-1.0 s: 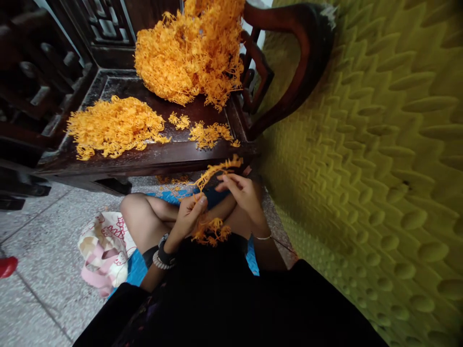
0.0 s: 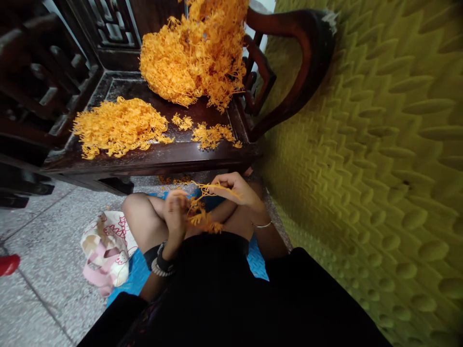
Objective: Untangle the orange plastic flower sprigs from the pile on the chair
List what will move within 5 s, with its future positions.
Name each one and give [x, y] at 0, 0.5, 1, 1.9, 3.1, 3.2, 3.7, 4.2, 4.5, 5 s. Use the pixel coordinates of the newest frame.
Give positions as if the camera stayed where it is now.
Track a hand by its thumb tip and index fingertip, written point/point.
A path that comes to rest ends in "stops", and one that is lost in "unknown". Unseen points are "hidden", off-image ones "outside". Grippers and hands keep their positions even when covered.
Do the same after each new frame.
orange plastic flower sprig: [201, 205] [196, 194] [203, 200] [197, 212] [237, 183] [237, 182] [236, 192] [230, 195] [221, 186] [220, 203]
left hand: [175, 195]/[185, 201] [204, 190]/[204, 188] [203, 184]/[197, 197] [212, 221]/[207, 228] [227, 131]/[221, 112] [229, 132]/[215, 106] [218, 125]/[202, 108] [217, 181]/[212, 160] [228, 209]/[218, 180] [219, 200]/[214, 208]
right hand: [208, 190]/[212, 194] [204, 181]/[201, 183] [204, 223]/[196, 205] [191, 207]/[186, 204] [267, 158]/[257, 161] [266, 159]/[255, 162] [259, 160]/[250, 162] [260, 156]/[256, 156] [253, 156]/[248, 156] [269, 164]/[269, 162]

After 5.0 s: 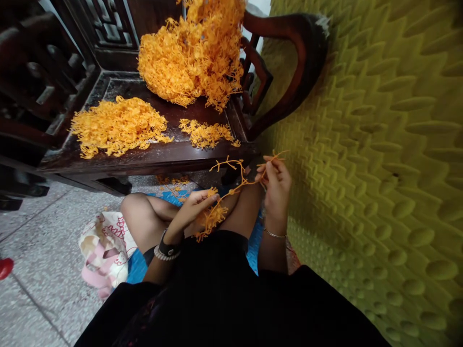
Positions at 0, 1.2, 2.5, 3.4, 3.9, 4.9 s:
orange plastic flower sprig: [221, 200] [203, 227] [225, 213] [213, 208] [227, 191] [231, 204]
left hand: [220, 197]/[215, 205] [197, 192]/[200, 195] [219, 204]/[212, 216] [176, 186]/[175, 203] [203, 196]/[208, 191] [220, 200]/[213, 205]
right hand: [268, 161]/[268, 159] [194, 204]/[198, 212] [229, 182]/[230, 189] [227, 188]/[232, 195] [242, 176]/[240, 182] [233, 188]/[236, 188]

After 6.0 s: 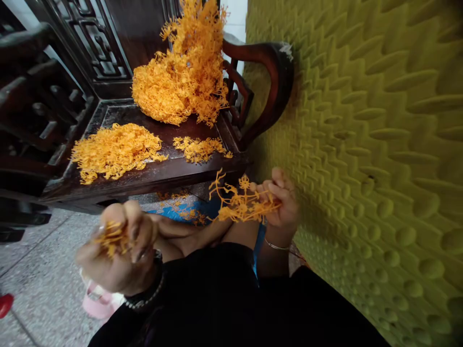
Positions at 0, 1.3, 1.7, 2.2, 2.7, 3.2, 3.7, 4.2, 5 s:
orange plastic flower sprig: [242, 202] [214, 220] [189, 241] [204, 243] [214, 233] [245, 239] [218, 240] [263, 220] [241, 188]
handful of orange floret pieces: [112, 238] [197, 211] hidden hidden hidden [115, 254] [192, 221] [69, 208] [187, 142]
left hand: [93, 239]/[117, 245] [209, 209]/[201, 222] unknown
right hand: [265, 185]/[277, 190] [211, 187]/[219, 182] [205, 217]/[216, 211] [215, 213]/[227, 210] [232, 199]/[247, 199] [250, 200]/[260, 201] [220, 210]/[232, 204] [285, 201]/[293, 206] [259, 169]/[267, 177]

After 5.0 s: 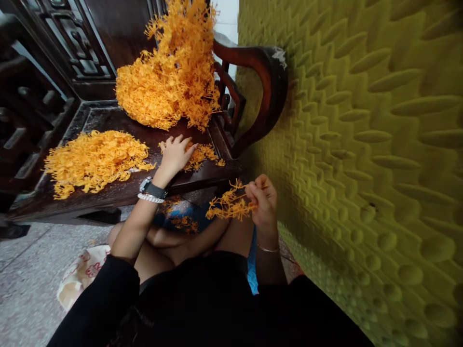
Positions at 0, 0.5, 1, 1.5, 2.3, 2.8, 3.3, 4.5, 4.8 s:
orange plastic flower sprig: [231, 203] [215, 205] [201, 215] [194, 283] [226, 230] [242, 221] [241, 217] [209, 225] [204, 231]
left hand: [197, 145]/[193, 137] [182, 198]/[198, 186] [193, 206]/[192, 212] [177, 251]/[177, 269] [186, 158]/[183, 164] [187, 146]/[180, 146] [235, 233]/[232, 210] [187, 237]/[185, 214] [205, 229]/[201, 228]
right hand: [250, 183]/[259, 192] [238, 186]/[245, 195] [216, 208]/[220, 194] [195, 243]/[208, 261] [257, 178]/[250, 196] [289, 175]/[275, 193] [275, 179]/[277, 190] [241, 197]/[240, 208] [222, 202]/[223, 214]

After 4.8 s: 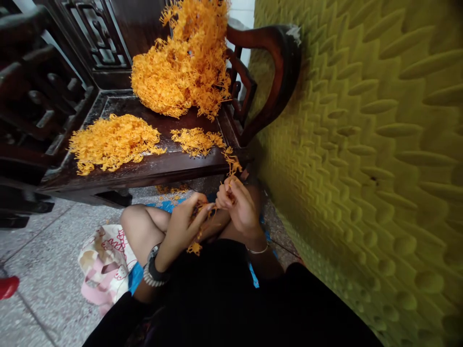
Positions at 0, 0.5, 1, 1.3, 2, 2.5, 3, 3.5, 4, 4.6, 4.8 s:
orange plastic flower sprig: [212, 207] [213, 210] [217, 208] [218, 210] [221, 209] [231, 203] [234, 217] [226, 209] [218, 195] [213, 198] [213, 204]
left hand: [212, 206]/[208, 207] [208, 202]/[204, 216] [218, 210]/[214, 217] [215, 209]/[217, 221] [211, 208]/[222, 218] [193, 203]/[206, 207] [213, 151]/[214, 149] [224, 132]/[216, 131] [215, 191]/[217, 184] [210, 201]/[213, 205] [211, 205]/[214, 208]
right hand: [231, 179]/[231, 192] [242, 175]/[240, 191] [234, 171]/[235, 186] [237, 171]/[237, 184] [250, 184]/[248, 202] [270, 188]/[266, 207] [270, 176]/[268, 192] [267, 167]/[264, 180] [258, 166]/[257, 176] [232, 184]/[239, 166] [232, 197]/[233, 176]

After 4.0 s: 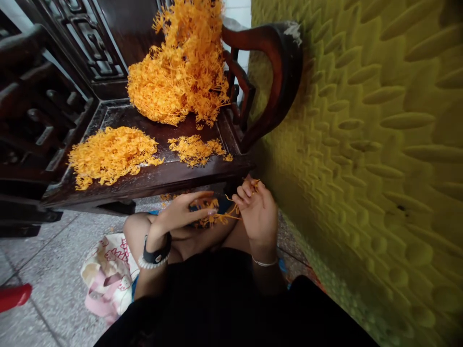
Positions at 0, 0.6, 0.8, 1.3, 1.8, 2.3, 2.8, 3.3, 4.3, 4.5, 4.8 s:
orange plastic flower sprig: [215, 211] [210, 213] [210, 221] [203, 234] [191, 221] [205, 260] [232, 203] [238, 198] [222, 199] [213, 206] [208, 207]
left hand: [211, 207]/[215, 197] [206, 217]/[211, 220] [208, 222]/[211, 224] [213, 221]/[207, 217] [178, 201]/[184, 206] [130, 156]/[142, 169] [195, 147]/[193, 149] [193, 146]/[190, 148] [206, 194]/[210, 189] [200, 196]/[205, 193] [193, 190]/[193, 192]
right hand: [257, 180]/[256, 191] [230, 198]/[238, 178] [229, 215]/[229, 192] [212, 221]/[206, 214] [202, 226]/[196, 231] [221, 237]/[216, 248] [242, 210]/[239, 220] [246, 205]/[243, 214] [222, 203]/[221, 208] [214, 207]/[213, 208] [214, 210]/[213, 219]

